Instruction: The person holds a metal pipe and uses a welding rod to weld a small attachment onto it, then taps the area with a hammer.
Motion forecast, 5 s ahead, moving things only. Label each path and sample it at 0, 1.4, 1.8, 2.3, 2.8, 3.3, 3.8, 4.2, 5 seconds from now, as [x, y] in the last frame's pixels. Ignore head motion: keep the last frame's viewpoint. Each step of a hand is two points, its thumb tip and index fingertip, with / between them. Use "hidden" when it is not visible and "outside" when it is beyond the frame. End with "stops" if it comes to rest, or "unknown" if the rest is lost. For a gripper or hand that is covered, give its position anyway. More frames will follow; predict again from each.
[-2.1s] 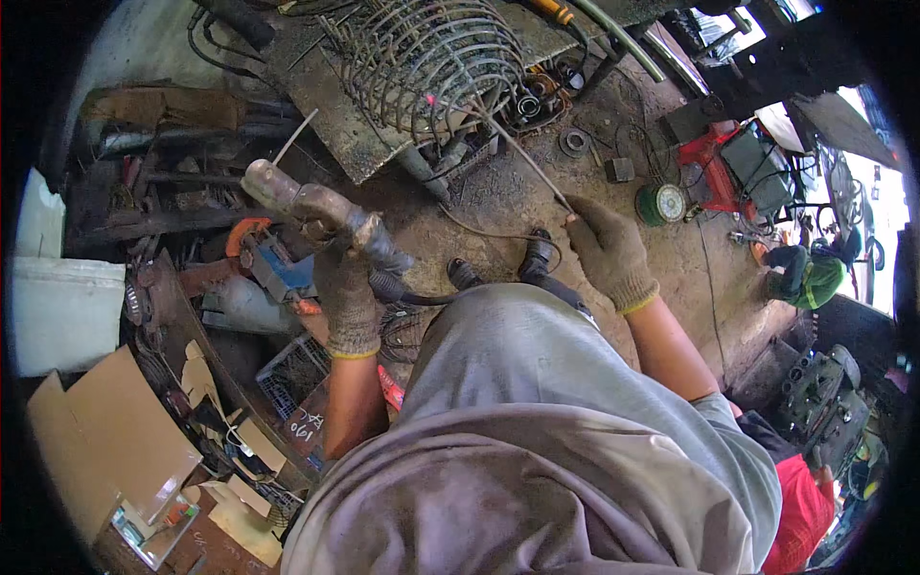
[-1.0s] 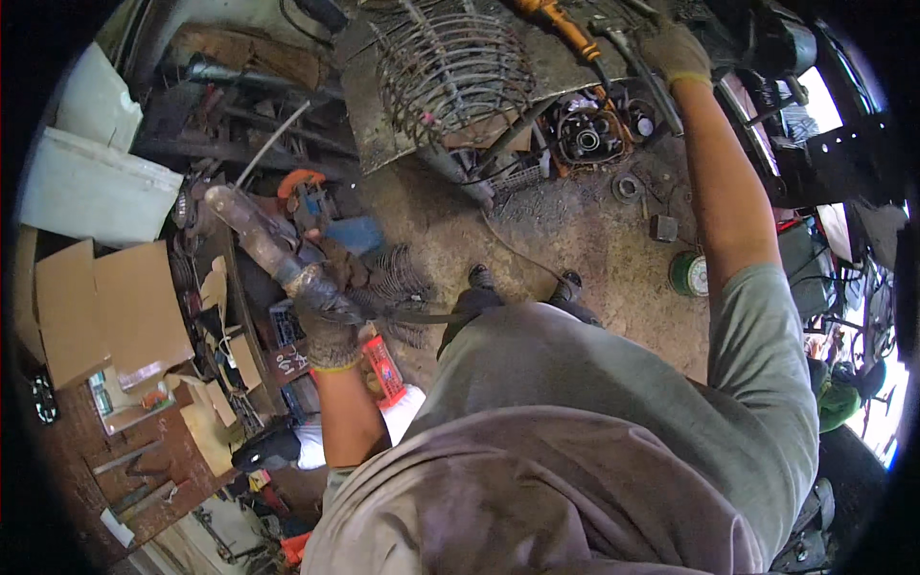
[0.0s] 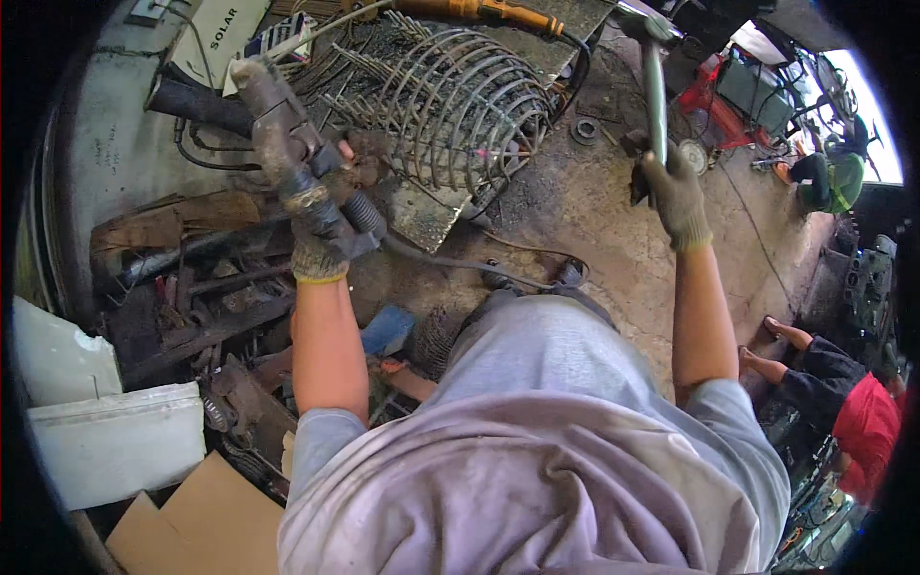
welding electrode holder: [295, 155] [365, 65] [357, 68] [356, 71] [354, 73] [353, 73] [376, 68] [281, 134] [280, 200]
metal-handled hammer: [655, 89] [496, 216] [499, 219] [489, 231] [489, 240] [497, 232] [567, 259] [649, 256] [633, 245]
left hand: [297, 155]/[313, 143] [377, 69]/[403, 78] [377, 78]/[400, 88] [369, 75]/[398, 83] [367, 72]/[402, 83] [360, 69]/[401, 80] [368, 60]/[411, 72] [280, 128]/[294, 109] [263, 199]/[287, 171]
right hand: [643, 149]/[636, 144] [482, 239]/[506, 217] [483, 240]/[506, 222] [479, 246]/[501, 226] [474, 254]/[494, 232] [487, 250]/[502, 236] [556, 277]/[568, 266] [639, 266]/[643, 258] [626, 256]/[627, 240]

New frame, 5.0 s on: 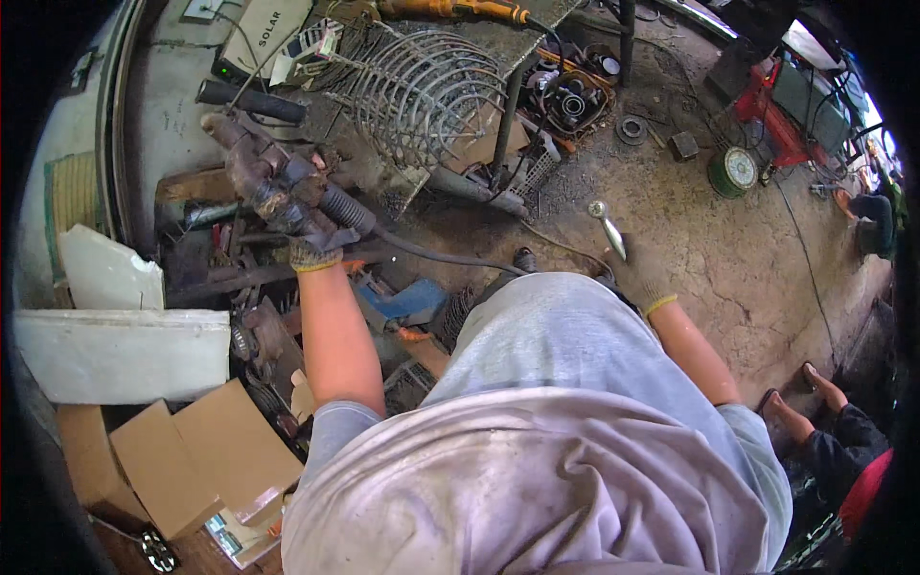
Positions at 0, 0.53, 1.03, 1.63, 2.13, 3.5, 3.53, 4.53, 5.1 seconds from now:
welding electrode holder: [276, 178] [328, 94] [332, 99] [337, 101] [334, 99] [306, 109] [302, 110] [305, 247] [317, 267]
metal-handled hammer: [614, 237] [476, 187] [446, 211] [480, 196] [466, 203] [665, 269] [672, 271] [674, 251] [688, 220]
left hand: [263, 178]/[283, 158] [339, 100]/[353, 81] [356, 104]/[375, 90] [358, 104]/[379, 94] [355, 102]/[376, 93] [298, 96]/[317, 81] [291, 99]/[309, 83] [295, 234]/[326, 217] [307, 269]/[317, 249]
right hand: [611, 250]/[620, 234] [478, 218]/[496, 191] [448, 229]/[463, 189] [476, 217]/[498, 209] [468, 225]/[486, 214] [652, 273]/[659, 275] [660, 277]/[665, 279] [663, 261]/[669, 269] [679, 226]/[685, 228]

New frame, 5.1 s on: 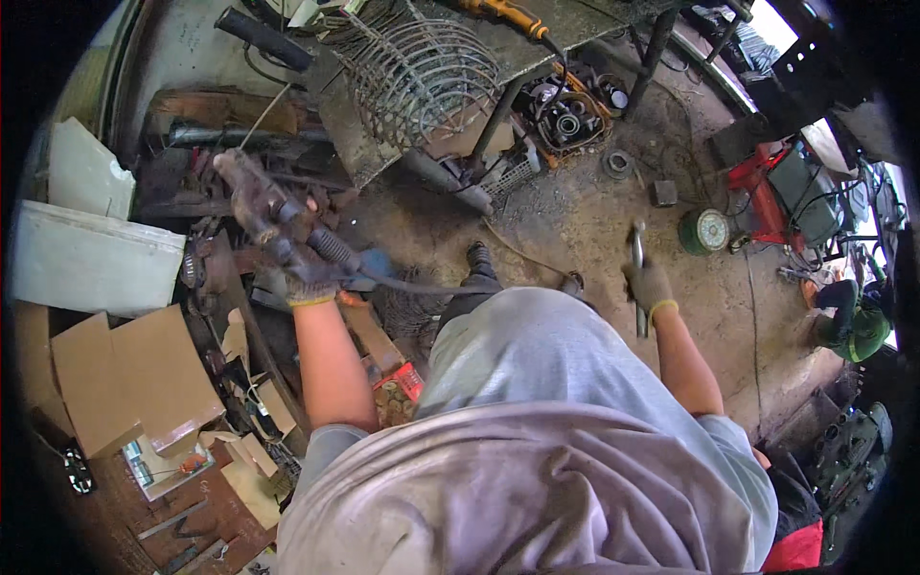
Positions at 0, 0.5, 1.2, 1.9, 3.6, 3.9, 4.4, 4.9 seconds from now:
welding electrode holder: [273, 216] [271, 256] [272, 234] [306, 300] [323, 320] [340, 312] [368, 324] [360, 328]
metal-handled hammer: [638, 262] [606, 23] [579, 10] [574, 26] stops
thin welding rod: hidden hidden hidden hidden [544, 215] [557, 230] [569, 223] [559, 237]
left hand: [263, 215]/[277, 199] [268, 262]/[283, 239] [271, 239]/[287, 219] [307, 290]/[326, 278] [348, 317]/[350, 308] [355, 304]/[357, 291] [383, 317]/[383, 299] [380, 320]/[383, 305]
right hand: [628, 265]/[634, 268] [620, 46]/[631, 34] [615, 35]/[629, 27] [602, 10]/[607, 7] [569, 271]/[557, 267] [593, 270]/[584, 270] [606, 260]/[597, 258] [598, 274]/[591, 262]

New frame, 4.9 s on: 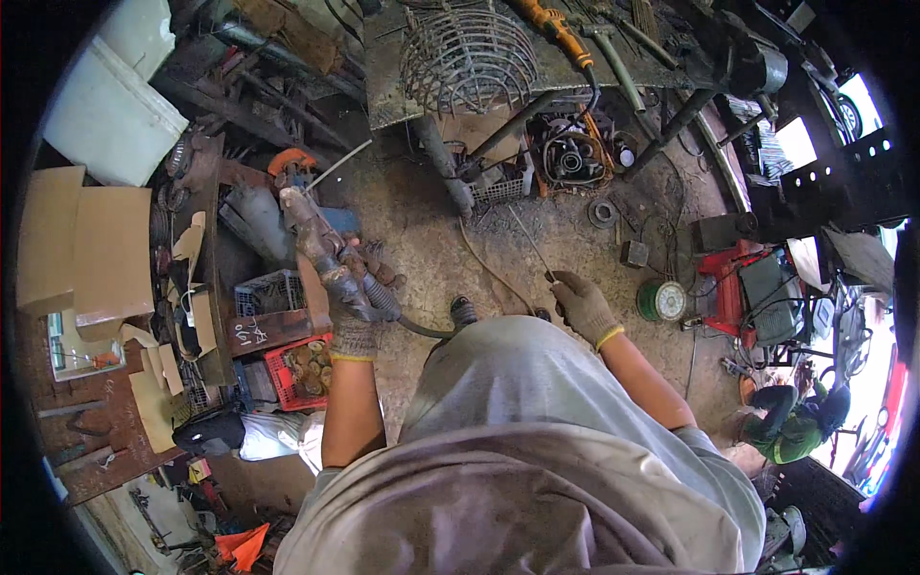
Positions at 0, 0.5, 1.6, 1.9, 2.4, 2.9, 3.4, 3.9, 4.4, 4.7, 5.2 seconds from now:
welding electrode holder: [323, 253] [325, 258] [321, 188] [319, 185] [324, 166] [351, 154] [344, 166] [348, 171] [338, 123] [351, 100] [358, 95]
thin welding rod: [532, 243] [524, 215] [499, 149] [499, 132] [494, 122] [479, 115] [481, 117] [487, 111] [513, 130] [504, 130] [498, 123]
left hand: [346, 251]/[352, 240] [346, 258]/[349, 248] [327, 196]/[343, 181] [339, 195]/[345, 179] [322, 178]/[344, 162] [352, 162]/[366, 153] [351, 179]/[362, 166] [362, 187]/[369, 173] [345, 130]/[359, 124] [359, 115]/[374, 107] [367, 112]/[379, 102]
right hand: [556, 286]/[553, 277] [553, 266]/[551, 254] [523, 210]/[527, 185] [533, 196]/[536, 174] [524, 177]/[523, 152] [504, 170]/[503, 145] [511, 180]/[508, 148] [517, 168]/[511, 135] [536, 187]/[537, 167] [524, 190]/[532, 173] [507, 170]/[517, 160]

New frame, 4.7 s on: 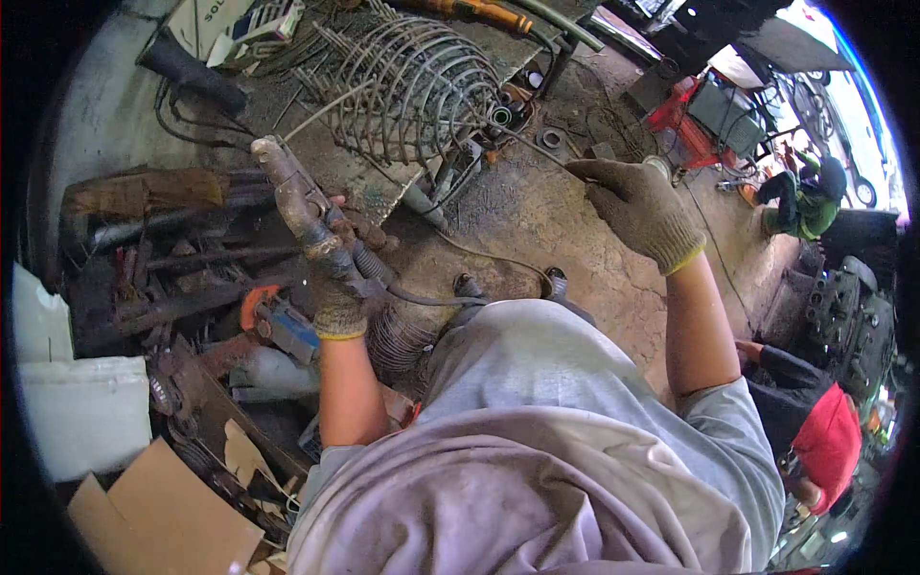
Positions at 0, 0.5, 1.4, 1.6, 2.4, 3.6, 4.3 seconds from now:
welding electrode holder: [312, 213] [318, 201] [306, 224] [313, 222] [363, 265] [383, 273] [385, 276]
thin welding rod: [528, 144] [508, 138] [541, 142] [523, 136] [496, 133] [482, 128] [490, 140]
left hand: [339, 222]/[340, 202] [348, 213]/[345, 193] [329, 233]/[332, 211] [339, 232]/[340, 211] [378, 270]/[376, 251] [420, 283]/[399, 260] [405, 277]/[400, 257]
right hand: [598, 195]/[582, 172] [559, 182]/[549, 164] [620, 194]/[604, 171] [604, 190]/[589, 169] [562, 168]/[540, 148] [548, 165]/[530, 144] [560, 179]/[535, 153]

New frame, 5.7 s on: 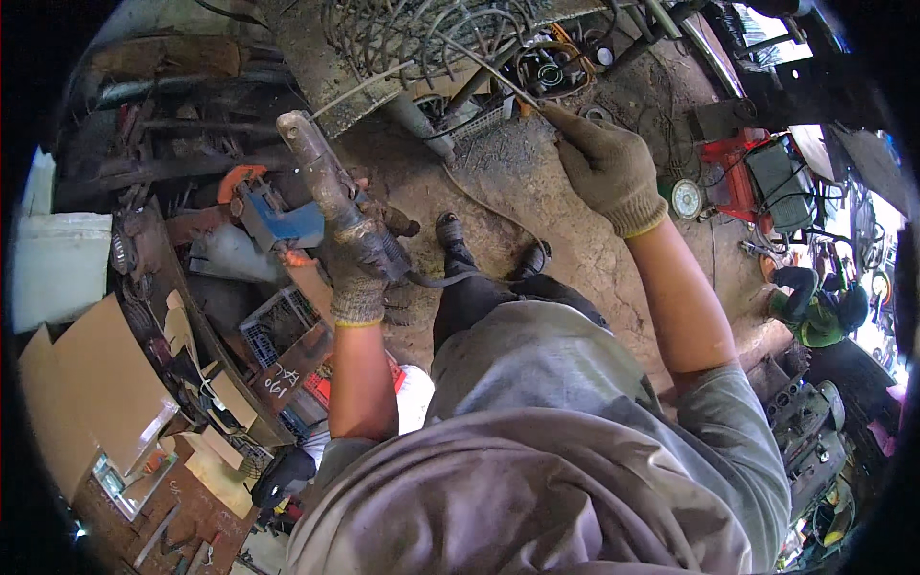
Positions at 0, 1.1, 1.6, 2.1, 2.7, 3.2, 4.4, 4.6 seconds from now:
welding electrode holder: [335, 196] [343, 212] [343, 212] [350, 202] [347, 199] [336, 205] [392, 165] [394, 160]
thin welding rod: [496, 73] [485, 73] [478, 76] [483, 76] [479, 76] [479, 82] [488, 70] [491, 68]
left hand: [362, 209]/[358, 180] [374, 219]/[361, 198] [372, 219]/[363, 203] [372, 209]/[369, 191] [373, 204]/[364, 188] [370, 206]/[360, 190] [424, 204]/[405, 192] [436, 208]/[417, 187]
right hand: [565, 143]/[547, 108] [552, 137]/[533, 109] [549, 145]/[532, 112] [546, 149]/[532, 115] [546, 150]/[530, 115] [540, 149]/[527, 117] [566, 145]/[548, 109] [566, 143]/[548, 107]

